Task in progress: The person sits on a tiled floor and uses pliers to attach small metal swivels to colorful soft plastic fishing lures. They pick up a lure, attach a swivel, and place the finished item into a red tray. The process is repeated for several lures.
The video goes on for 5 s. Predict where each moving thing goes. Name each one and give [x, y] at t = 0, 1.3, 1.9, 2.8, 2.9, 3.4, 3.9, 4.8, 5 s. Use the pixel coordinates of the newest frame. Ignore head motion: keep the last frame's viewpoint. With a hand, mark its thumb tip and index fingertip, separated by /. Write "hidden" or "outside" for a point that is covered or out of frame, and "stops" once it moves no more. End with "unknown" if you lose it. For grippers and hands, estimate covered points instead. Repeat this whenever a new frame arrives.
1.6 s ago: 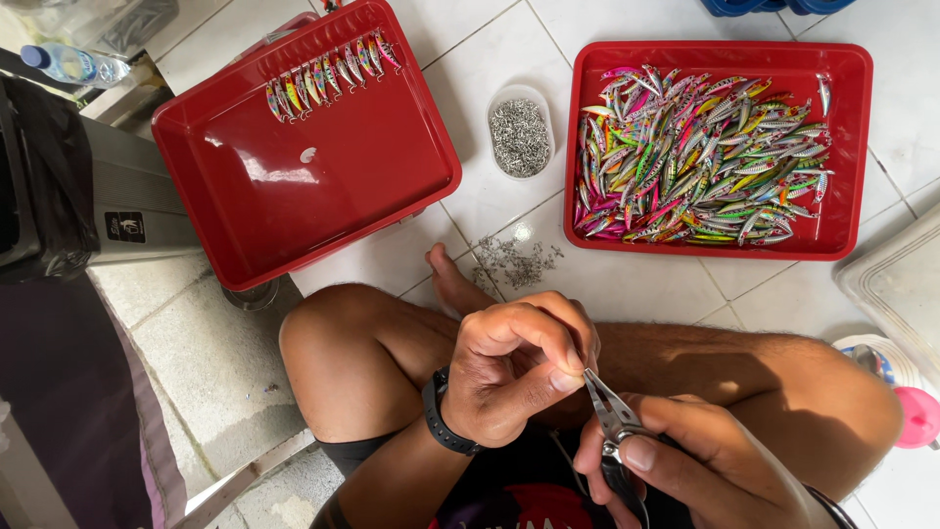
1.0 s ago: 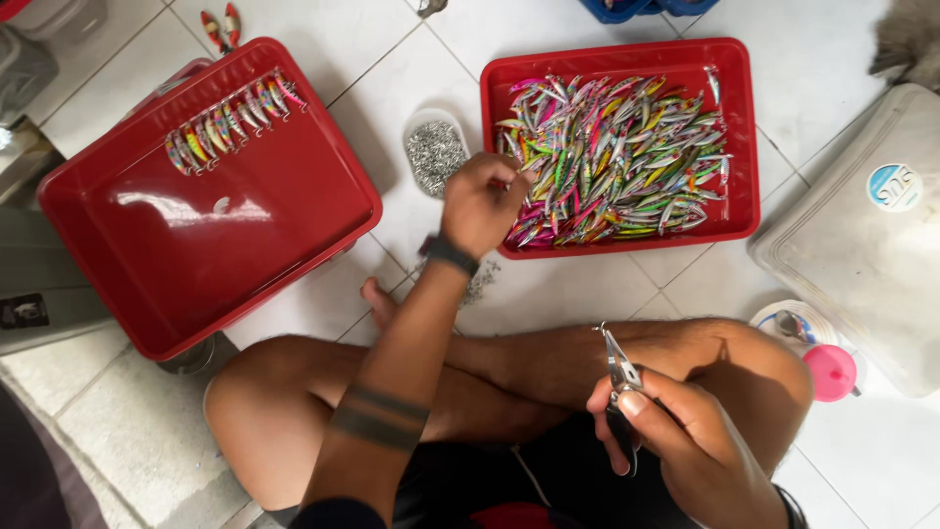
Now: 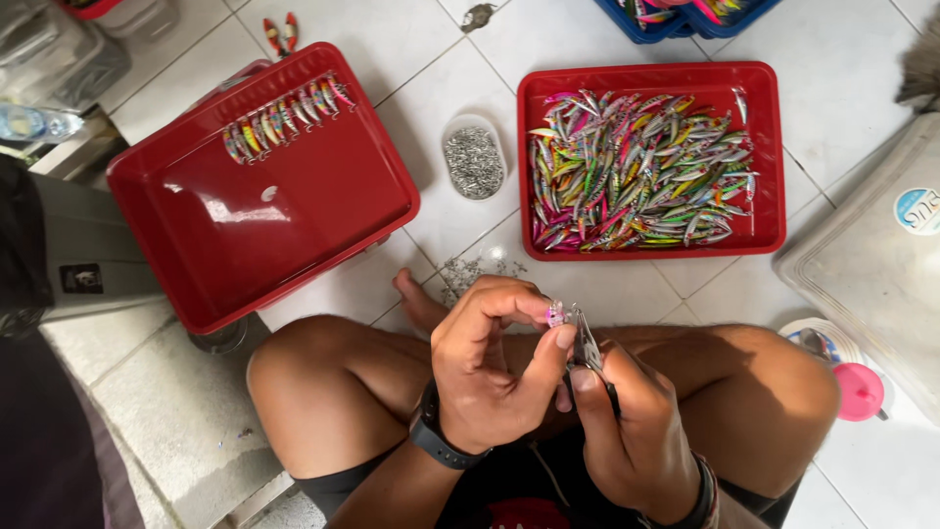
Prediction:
metal pliers with black handles: [586, 357] [600, 439] [584, 447] [525, 433] [539, 423] [513, 381] [502, 256] [483, 247] [492, 243]
pink and white fishing lure: [555, 313] [498, 387] [497, 428] [460, 422] [457, 434] [454, 370] [390, 308] [354, 281] [361, 287]
small metal hook with ring: [573, 310] [507, 400] [534, 427] [479, 420] [455, 403] [425, 352] [401, 310] hidden hidden
left hand: [563, 320]/[546, 313] [486, 395]/[494, 370] [472, 424]/[504, 406] [448, 420]/[445, 402] [426, 440]/[453, 417] [441, 373]/[453, 359] [384, 311]/[365, 297] [361, 291]/[355, 285] [364, 293]/[363, 286]
right hand: [584, 370]/[573, 399] [602, 462]/[565, 442] [591, 468]/[596, 501] [526, 451]/[548, 485] [537, 430]/[557, 491] [513, 388]/[508, 431] [492, 265]/[496, 259] [485, 253]/[487, 253] [489, 253]/[497, 249]

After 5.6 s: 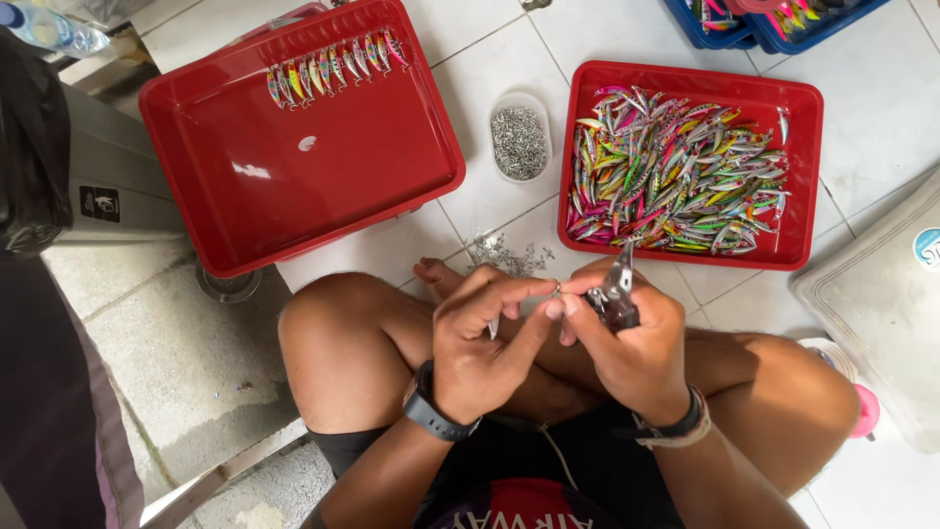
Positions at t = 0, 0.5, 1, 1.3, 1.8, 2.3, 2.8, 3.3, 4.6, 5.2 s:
metal pliers with black handles: [617, 294] [636, 384] [613, 422] [615, 422] [621, 419] [654, 433] [645, 399] [636, 400] [639, 411] [639, 413]
pink and white fishing lure: [492, 326] [497, 362] [493, 403] [493, 421] [502, 433] [516, 391] [571, 361] [598, 382] [598, 401] [594, 405]
small metal hook with ring: [557, 289] [584, 340] [594, 380] [594, 386] [596, 378] [618, 371] [622, 349] [608, 353] [615, 374] [612, 373]
left hand: [567, 304]/[560, 281] [572, 337]/[584, 337] [584, 383]/[590, 370] [585, 390]/[589, 382] [586, 383]/[592, 381] [521, 425]/[560, 383] [571, 378]/[591, 331] [597, 391]/[600, 373] [595, 408]/[597, 386] [592, 410]/[590, 392]
right hand: [564, 300]/[564, 291] [594, 379]/[589, 345] [617, 445]/[585, 438] [618, 446]/[592, 436] [623, 443]/[601, 435] [670, 459]/[622, 476] [647, 420]/[605, 409] [634, 417]/[615, 411] [639, 435]/[611, 410] [640, 434]/[611, 409]

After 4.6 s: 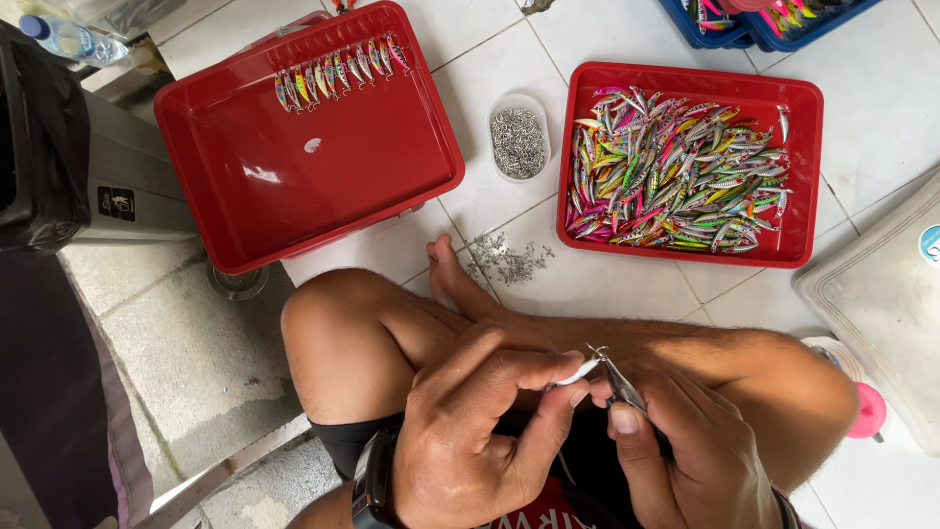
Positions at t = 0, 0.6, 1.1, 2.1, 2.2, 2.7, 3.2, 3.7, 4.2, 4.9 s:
metal pliers with black handles: [624, 392] [624, 394] [619, 392] [618, 405] [613, 404] [596, 394] [585, 382] [554, 374] [497, 340] [545, 330]
pink and white fishing lure: [576, 373] [571, 377] [569, 377] [543, 366] [544, 362] [531, 361] [473, 323] [421, 288] [373, 257] [283, 174]
small metal hook with ring: hidden hidden hidden hidden hidden hidden [472, 324] [441, 300] hidden hidden
small metal hook with ring: [598, 353] [594, 352] [588, 353] [554, 368] [554, 365] [542, 370] [540, 335] [497, 326] [425, 288] hidden
left hand: [573, 381]/[575, 359] [570, 382]/[568, 364] [565, 384]/[570, 368] [515, 365]/[531, 362] [519, 370]/[535, 363] [499, 357]/[518, 349] [486, 368]/[506, 351] [445, 336]/[478, 327] [382, 291]/[415, 280] [285, 181]/[262, 167]
right hand: [623, 414]/[598, 392] [624, 413]/[598, 391] [612, 403]/[596, 384] [611, 421]/[578, 378] [607, 417]/[572, 378] [591, 417]/[554, 371] [586, 389]/[582, 440] [549, 381]/[544, 426] [504, 341]/[481, 380] [547, 342]/[527, 352]

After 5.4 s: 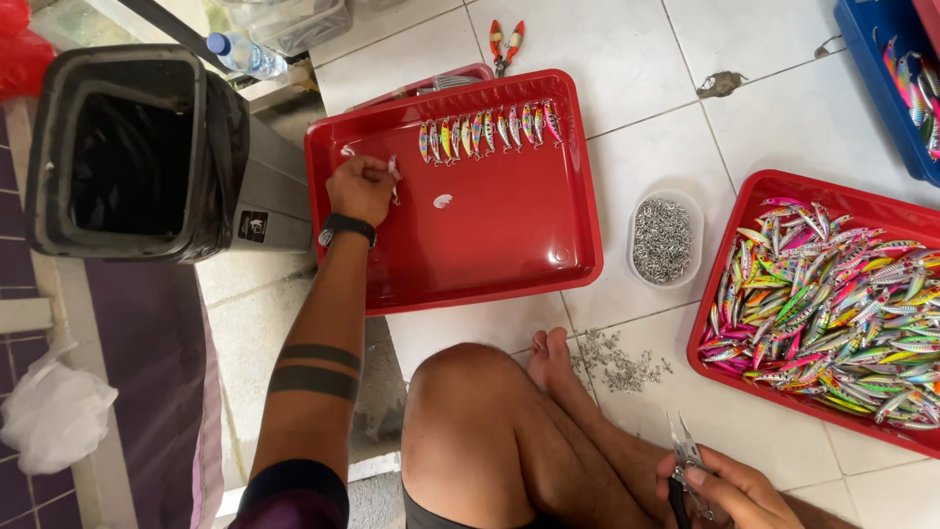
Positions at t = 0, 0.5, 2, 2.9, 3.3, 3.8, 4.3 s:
metal pliers with black handles: [687, 458] [698, 463] outside outside outside outside outside
pink and white fishing lure: [394, 173] [412, 143] [423, 146] stops
left hand: [385, 172]/[389, 172] [400, 142]/[403, 136] [707, 407]/[706, 402] outside outside outside outside
right hand: [685, 473]/[660, 476] [697, 478]/[668, 472] outside outside outside outside outside

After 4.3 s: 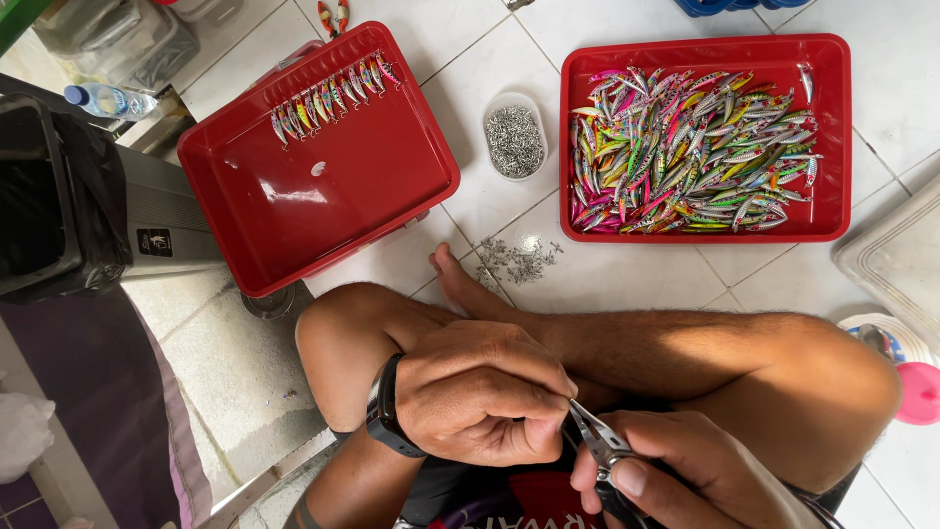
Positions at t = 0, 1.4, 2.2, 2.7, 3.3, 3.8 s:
metal pliers with black handles: [605, 445] [615, 443] [708, 362] [726, 325] [673, 359] [628, 397]
yellow-headed fishing lure: hidden hidden hidden hidden [626, 310] [591, 366]
small metal hook with ring: [570, 400] [581, 391] [690, 311] [718, 279] [660, 306] [612, 350]
left hand: [562, 423]/[564, 411] [572, 417]/[569, 399] [599, 137]/[603, 137] [578, 140]/[594, 126] [635, 323]/[622, 290] [600, 380]/[573, 359]
right hand: [612, 468]/[587, 494] [624, 467]/[593, 493] [705, 375]/[671, 385] [725, 333]/[689, 345] [669, 373]/[635, 372] [620, 413]/[603, 414]

